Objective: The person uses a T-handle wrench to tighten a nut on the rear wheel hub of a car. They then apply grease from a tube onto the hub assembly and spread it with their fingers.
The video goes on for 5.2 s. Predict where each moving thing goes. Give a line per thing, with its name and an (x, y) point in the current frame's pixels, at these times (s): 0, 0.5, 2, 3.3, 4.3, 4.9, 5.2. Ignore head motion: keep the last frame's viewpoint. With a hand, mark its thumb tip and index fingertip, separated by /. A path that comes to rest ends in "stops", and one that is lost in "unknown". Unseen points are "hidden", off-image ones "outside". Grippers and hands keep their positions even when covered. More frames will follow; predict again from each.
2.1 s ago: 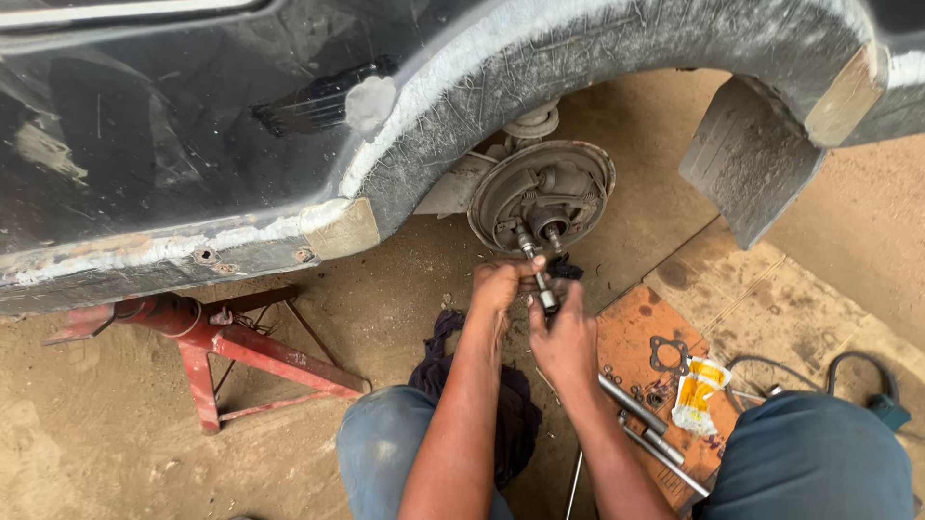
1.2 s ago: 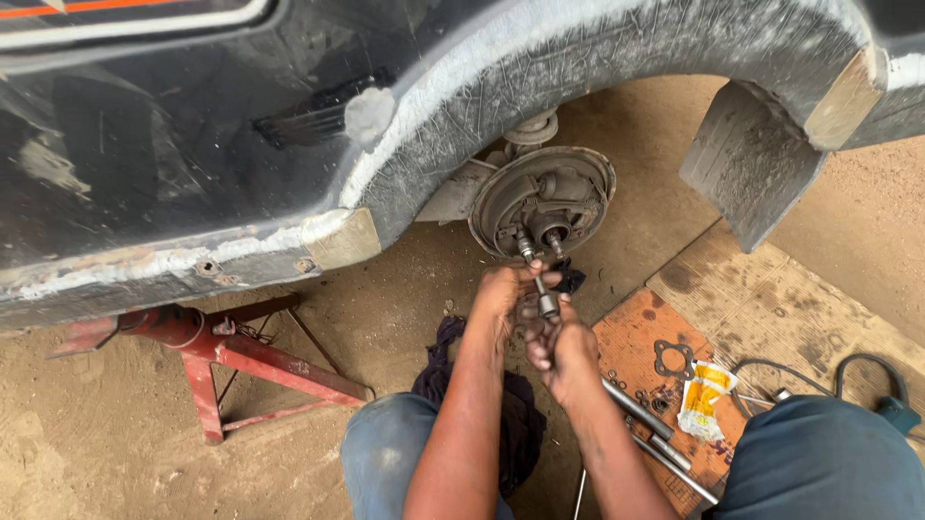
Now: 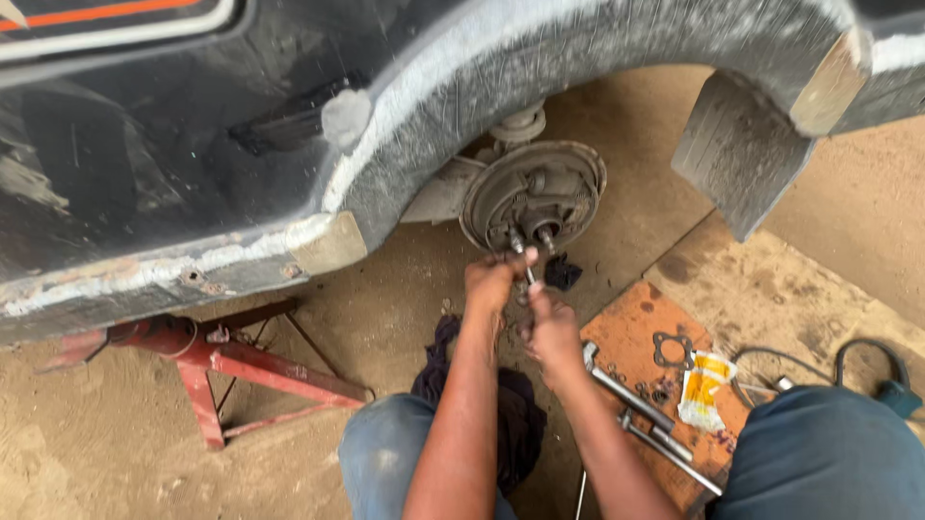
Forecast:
steel socket extension bar: (526, 266) (517, 286) (517, 295) (585, 283) (594, 247) (585, 234) (587, 236)
left hand: (531, 254)/(520, 262) (521, 261)/(513, 262) (516, 269)/(513, 268) (596, 291)/(588, 281) (572, 217)/(581, 216) (564, 214)/(580, 210) (573, 213)/(583, 210)
right hand: (535, 284)/(524, 304) (536, 281)/(519, 305) (595, 365)/(595, 352) (608, 279)/(606, 264) (601, 270)/(608, 261) (590, 265)/(594, 246) (587, 267)/(591, 250)

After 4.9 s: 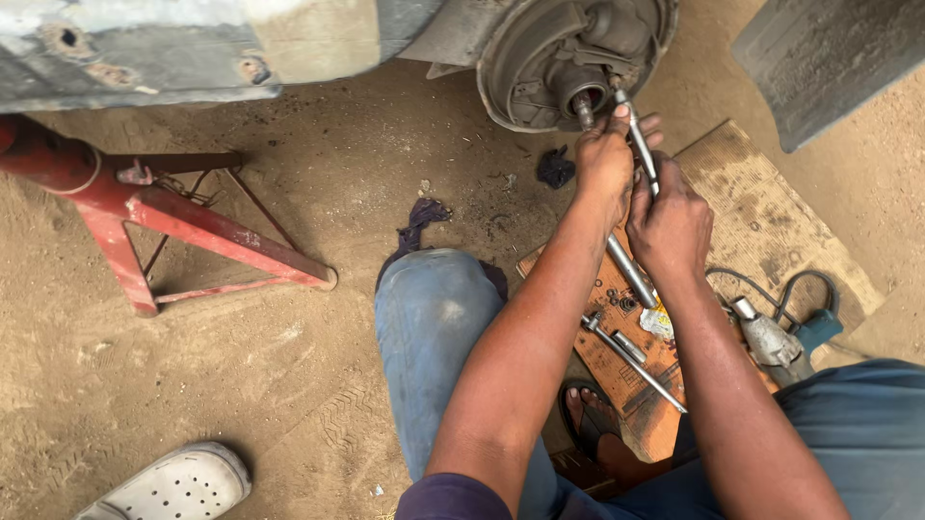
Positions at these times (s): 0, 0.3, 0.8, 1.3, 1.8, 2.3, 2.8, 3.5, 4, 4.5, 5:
steel socket extension bar: (639, 142) (638, 146) (643, 131) (650, 136) (634, 141) (616, 140) (618, 141) (618, 141) (638, 152) (623, 183) (639, 187)
steel sliding T-handle bar: (636, 365) (636, 365) (636, 365) (636, 365) (636, 365) (645, 370) (652, 373) (785, 231) (776, 199) (707, 210) (706, 219)
left hand: (620, 111)/(637, 111) (629, 113)/(638, 113) (648, 110)/(655, 116) (654, 128)/(662, 135) (640, 133)/(640, 157) (570, 202)/(548, 198) (600, 233)/(578, 217) (652, 280)/(624, 273) (609, 172)/(666, 137) (649, 210)/(682, 190) (657, 225)/(682, 215)
right hand: (644, 180)/(653, 157) (636, 182)/(643, 163) (654, 148)/(668, 131) (680, 150)/(638, 171) (660, 166)/(632, 170) (648, 162)/(598, 164) (583, 346)/(583, 324) (750, 202)/(725, 206) (689, 199)/(684, 204) (679, 214)/(672, 220) (771, 201)/(824, 217)

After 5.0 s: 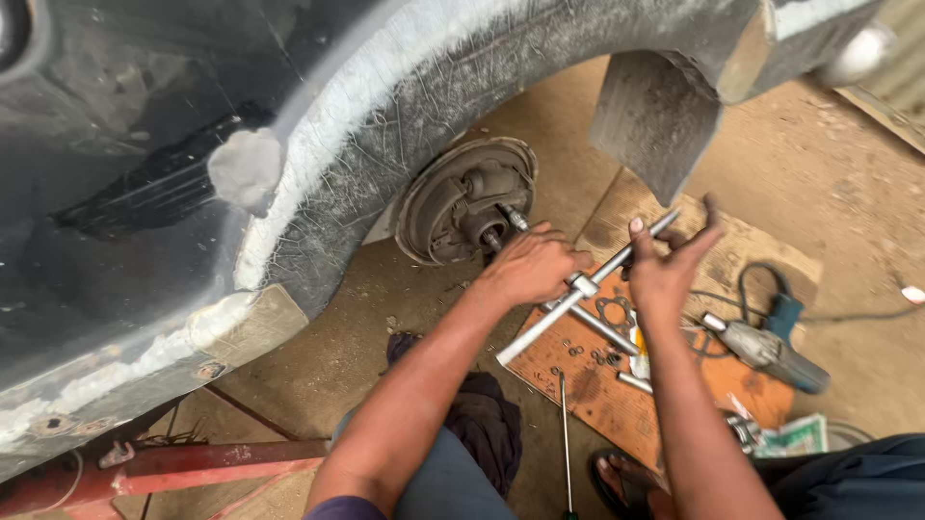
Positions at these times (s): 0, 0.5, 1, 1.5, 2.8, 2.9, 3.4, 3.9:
steel socket extension bar: (543, 248) (537, 251) (535, 245) (540, 258) (540, 257) (538, 261) (534, 260) (514, 249)
steel sliding T-handle bar: (587, 286) (596, 279) (559, 270) (532, 296) (576, 297) (565, 296) (581, 285) (567, 280)
left hand: (566, 284)/(580, 270) (551, 285)/(572, 278) (556, 278)/(567, 271) (554, 276)/(553, 271) (544, 283)/(556, 276) (541, 282)/(546, 278) (542, 275)/(563, 243) (415, 311)/(446, 298)
right hand: (639, 233)/(686, 225) (630, 292)/(639, 245) (567, 329)/(562, 311) (524, 355)/(532, 312) (651, 263)/(650, 216) (612, 325)/(615, 288) (545, 302)/(530, 330) (571, 310)/(564, 275)

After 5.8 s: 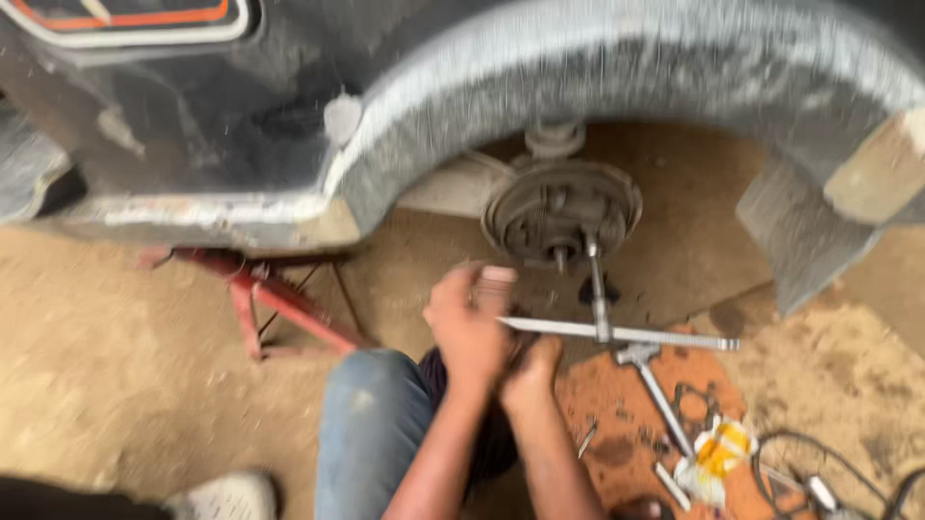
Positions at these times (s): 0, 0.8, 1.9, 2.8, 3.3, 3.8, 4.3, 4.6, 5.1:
steel socket extension bar: (597, 282) (586, 284) (593, 287) (602, 281) (600, 279) (606, 285) (579, 316) (593, 304) (595, 289)
steel sliding T-handle bar: (614, 334) (574, 335) (596, 345) (622, 340) (605, 337) (615, 344) (569, 391) (582, 366) (606, 353)
left hand: (520, 284)/(529, 285) (503, 269)/(518, 265) (469, 313)/(494, 311) (460, 288)/(467, 270) (478, 300)/(483, 301) (518, 332)/(516, 331) (513, 296)/(493, 265) (527, 269)/(524, 196) (525, 265)/(525, 197)
right hand: (548, 315)/(517, 315) (665, 323)/(682, 333) (657, 334)/(685, 332) (603, 345)/(607, 315) (613, 345)/(605, 328) (609, 344)/(606, 330) (580, 383)/(582, 369) (586, 360)/(590, 353) (597, 363)/(588, 331)

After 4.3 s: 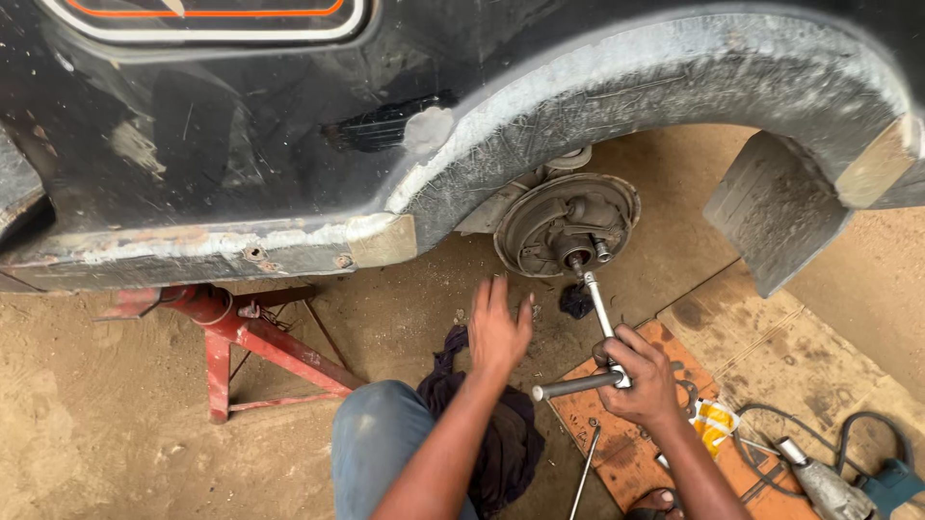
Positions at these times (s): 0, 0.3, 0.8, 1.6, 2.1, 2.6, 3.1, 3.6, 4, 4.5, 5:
steel socket extension bar: (598, 309) (609, 297) (606, 283) (610, 283) (618, 286) (607, 277) (608, 282) (608, 281) (580, 327) (556, 292) (555, 293)
steel sliding T-handle bar: (600, 381) (608, 356) (625, 341) (630, 333) (640, 332) (622, 328) (622, 340) (618, 337) (612, 402) (564, 347) (569, 350)
left hand: (531, 298)/(507, 269) (537, 271)/(533, 200) (536, 267)/(538, 201) (528, 274)/(493, 227) (570, 371)/(562, 360) (597, 264)/(603, 251) (608, 265)/(612, 256) (598, 273)/(608, 263) (562, 325)/(561, 312) (481, 307)/(481, 295) (476, 306)/(479, 294)
right hand: (609, 372)/(609, 359) (610, 350)/(613, 342) (619, 352)/(605, 323) (625, 337)/(611, 308) (629, 339)/(622, 300) (618, 333)/(614, 294) (622, 335)/(620, 313) (612, 345)/(610, 311) (602, 385)/(601, 377) (563, 338)/(563, 325) (566, 350)/(561, 336)

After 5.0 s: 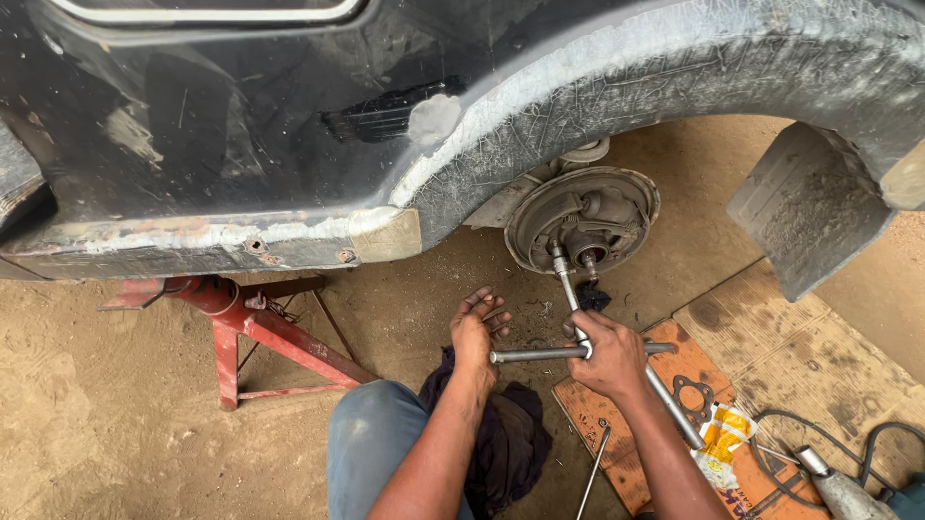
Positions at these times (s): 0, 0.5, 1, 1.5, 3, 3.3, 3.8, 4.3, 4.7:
steel socket extension bar: (568, 292) (561, 283) (569, 287) (577, 291) (556, 307) (558, 301) (561, 291) (558, 301) (563, 321)
steel sliding T-handle bar: (582, 351) (591, 334) (582, 329) (618, 340) (579, 357) (573, 322) (584, 342) (558, 354) (585, 371)
left hand: (486, 304)/(489, 291) (493, 330)/(513, 330) (616, 283)/(619, 261) (477, 339)/(499, 328) (447, 327)/(467, 304) (581, 279)/(572, 255) (493, 306)/(491, 311) (439, 297)/(467, 279) (749, 353)/(724, 331)
right hand: (579, 351)/(574, 336) (585, 349)/(563, 314) (552, 336)/(554, 326) (584, 329)/(584, 320) (588, 375)/(583, 362) (613, 348)/(601, 370) (519, 348)/(493, 344) (633, 331)/(628, 356) (581, 321)/(550, 326)

